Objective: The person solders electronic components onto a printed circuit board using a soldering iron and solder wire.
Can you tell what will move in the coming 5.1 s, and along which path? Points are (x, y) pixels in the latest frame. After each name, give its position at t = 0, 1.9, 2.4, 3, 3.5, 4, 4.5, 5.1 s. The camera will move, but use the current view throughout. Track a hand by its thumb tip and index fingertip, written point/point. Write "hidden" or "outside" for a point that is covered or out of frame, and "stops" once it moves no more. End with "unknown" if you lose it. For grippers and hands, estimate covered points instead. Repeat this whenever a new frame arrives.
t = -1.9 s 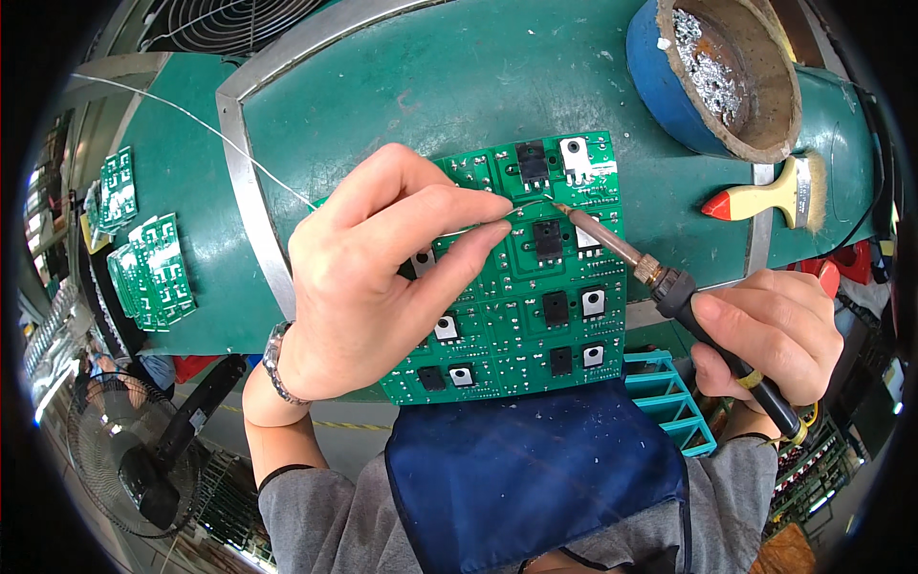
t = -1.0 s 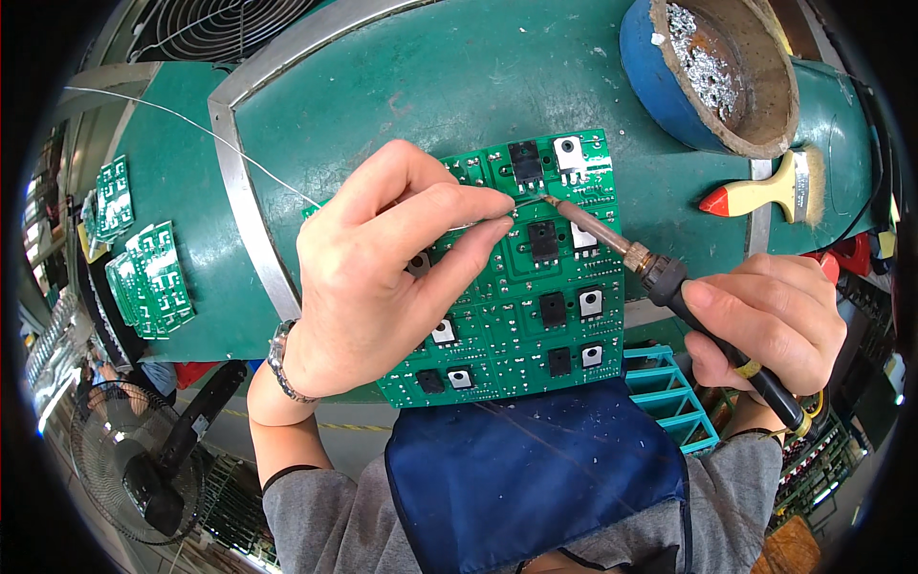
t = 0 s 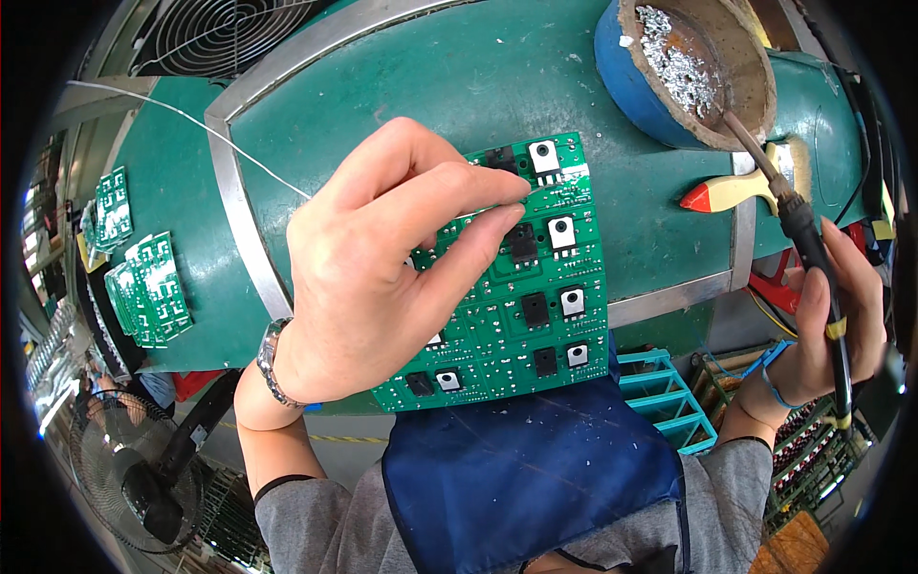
soldering iron: (798, 220) (662, 273) (665, 276) (665, 272) (664, 272) (681, 283) (806, 200) (806, 209)
solder wire: (255, 162) (265, 165) (271, 162) (279, 159) (278, 161) (198, 164) (220, 371) (273, 365)
right hand: (809, 272)/(831, 231) (677, 336)/(693, 290) (681, 334)/(694, 292) (679, 335)/(693, 289) (680, 336)/(692, 288) (693, 362)/(714, 302) (808, 242)/(827, 213) (810, 262)/(827, 225)

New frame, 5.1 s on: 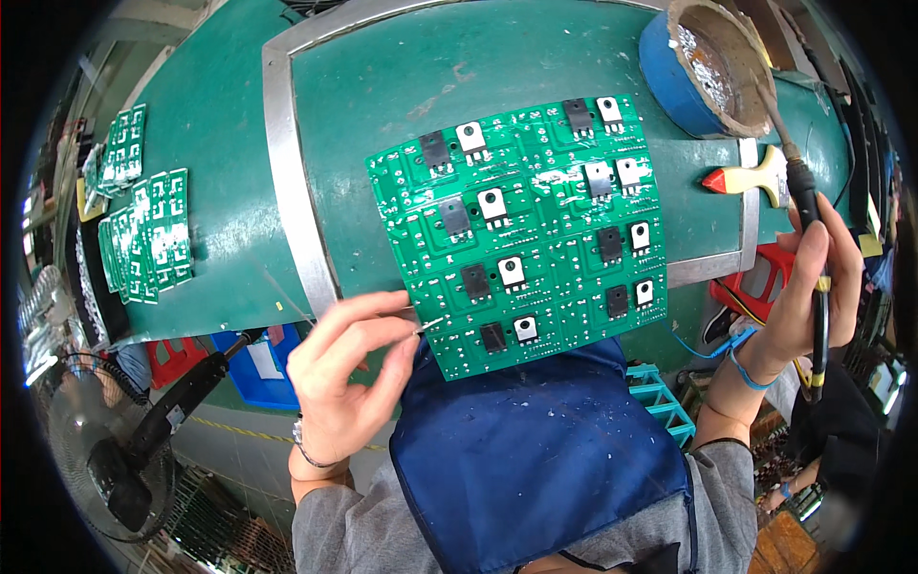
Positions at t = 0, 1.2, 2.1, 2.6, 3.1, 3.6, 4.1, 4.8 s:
soldering iron: (800, 181) (714, 137) (711, 127) (706, 114) (718, 124) (734, 153) (766, 192) (654, 237)
solder wire: (294, 307) (278, 258) (269, 284) (262, 271) (249, 258) (260, 208) (283, 220) (265, 121)
large green circuit board with transistors: (542, 227) (581, 219) (573, 237) (562, 238) (553, 240) (551, 229) (549, 212) (549, 212)
left hand: (405, 336)/(404, 322) (490, 383)/(390, 220) (515, 433)/(342, 289) (513, 435)/(330, 271) (503, 444)/(312, 276) (474, 398)/(337, 228) (413, 309)/(370, 206) (393, 189)/(388, 168)
right hand: (808, 220)/(817, 193) (693, 184)/(715, 142) (703, 185)/(715, 136) (704, 177)/(716, 128) (712, 190)/(718, 136) (721, 209)/(732, 162) (767, 243)/(776, 199) (666, 316)/(692, 241)

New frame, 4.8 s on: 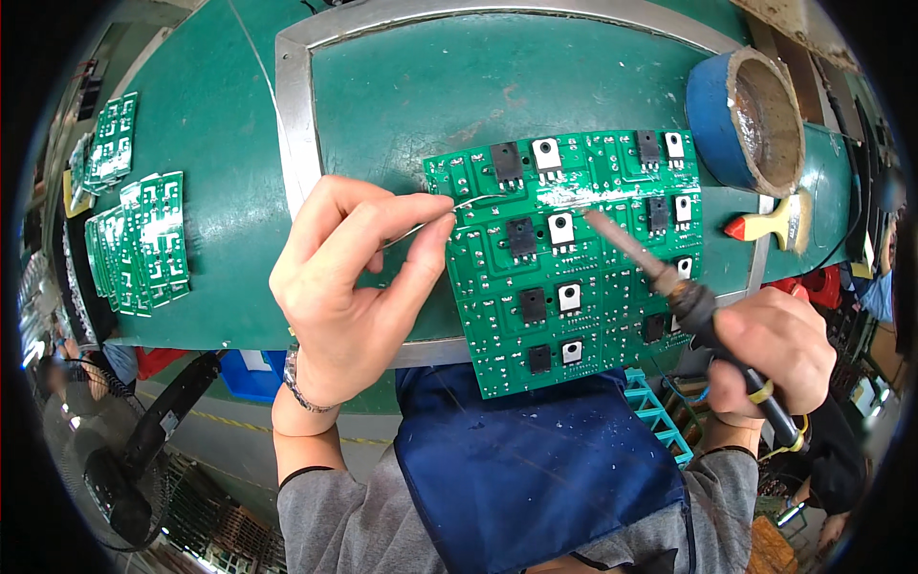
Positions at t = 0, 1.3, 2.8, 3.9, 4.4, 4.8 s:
soldering iron: (694, 309) (630, 257) (645, 256) (643, 257) (643, 256) (664, 270)
solder wire: (284, 136) (297, 154) (311, 133) (306, 148) (314, 138) (302, 131)
left hand: (432, 225)/(432, 205) (435, 233)/(442, 204) (451, 232)/(465, 204) (446, 242)/(479, 203) (434, 232)/(472, 189) (456, 222)/(478, 190)
right hand: (693, 378)/(728, 320) (655, 330)/(663, 267) (670, 332)/(679, 273) (668, 321)/(676, 269) (669, 320)/(678, 269) (686, 342)/(697, 289)

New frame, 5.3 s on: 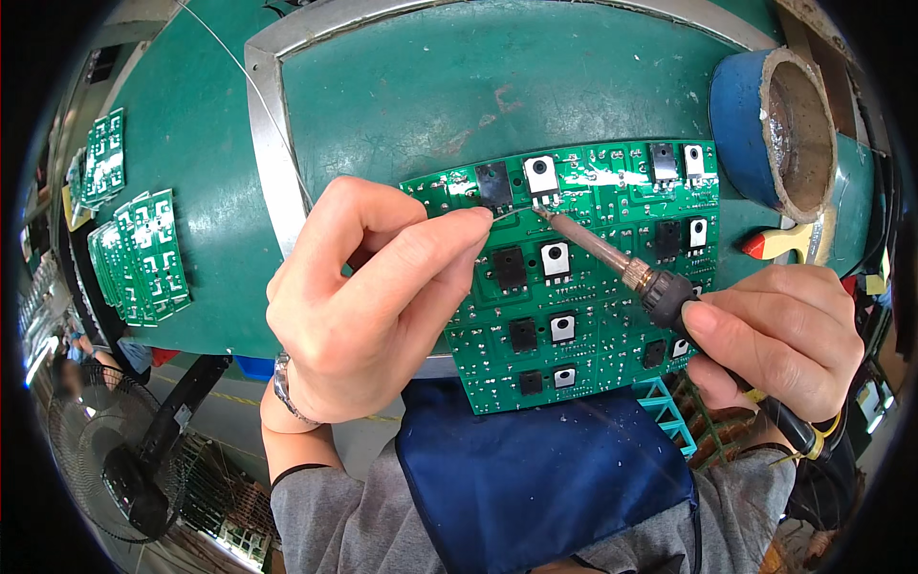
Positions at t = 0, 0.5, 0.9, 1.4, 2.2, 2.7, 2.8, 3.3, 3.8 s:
soldering iron: (667, 298) (665, 300) (664, 301) (664, 302) (679, 303) stops
solder wire: (284, 143) (292, 142) (297, 144) (273, 123) (303, 138) (309, 131) (310, 135) (310, 133) (319, 116)
left hand: (454, 247)/(477, 220) (462, 243)/(485, 217) (465, 244)/(489, 216) (447, 253)/(470, 208) (481, 242)/(502, 218) (484, 239)/(506, 215) (488, 239)/(511, 214) (491, 239)/(511, 212) (469, 237)/(503, 205)

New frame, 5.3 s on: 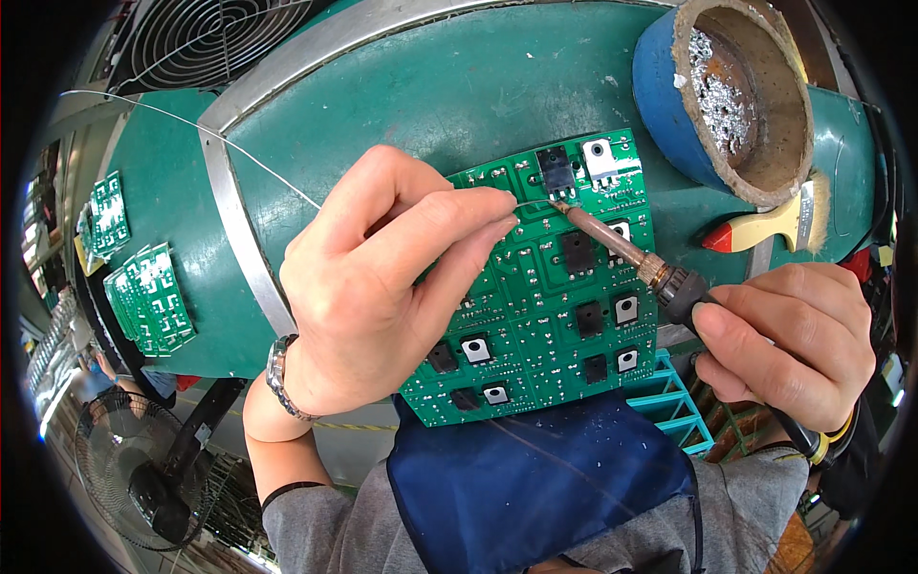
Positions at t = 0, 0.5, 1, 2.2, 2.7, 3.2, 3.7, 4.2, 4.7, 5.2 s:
soldering iron: (681, 293) (679, 292) (686, 295) (687, 285) (690, 289) (716, 302) (707, 287) (708, 287) (701, 284) (713, 299)
solder wire: (262, 165) (263, 161) (254, 145) (282, 173) (291, 163) (274, 147) (296, 151) (309, 144) (307, 145) (287, 133)
left hand: (480, 228)/(499, 201) (482, 226)/(504, 202) (467, 225)/(491, 197) (500, 223)/(528, 203) (504, 226)/(535, 197) (509, 209)/(546, 178) (519, 212)/(552, 187) (525, 210)/(559, 185) (528, 214)/(556, 187) (523, 206)/(557, 176)
right hand: (691, 371)/(716, 313) (689, 373)/(714, 316) (689, 371)/(716, 317) (697, 364)/(725, 310) (697, 365)/(727, 314) (718, 380)/(747, 323) (714, 363)/(742, 310) (712, 364)/(740, 308) (711, 364)/(740, 308) (715, 371)/(748, 320)

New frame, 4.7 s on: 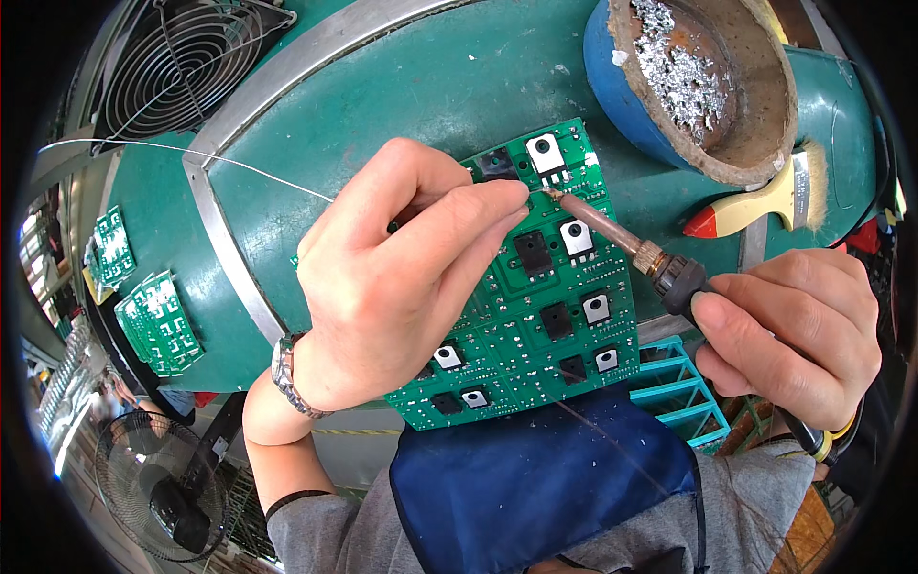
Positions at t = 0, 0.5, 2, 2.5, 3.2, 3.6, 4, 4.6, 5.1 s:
soldering iron: (678, 283) (692, 300) hidden (702, 285) (822, 243) (816, 235) (736, 390) (498, 413) (496, 411)
solder wire: (268, 175) (243, 170) (281, 163) (283, 162) (240, 359) (200, 329) (220, 333) (234, 326) (230, 322)
left hand: (493, 218)/(514, 188) (482, 211)/(509, 178) (510, 216)/(540, 185) (511, 216)/(537, 186) (487, 427)/(511, 419) (380, 374)/(367, 367) (366, 341)/(348, 333) (373, 334)/(358, 329) (368, 330)/(357, 323)

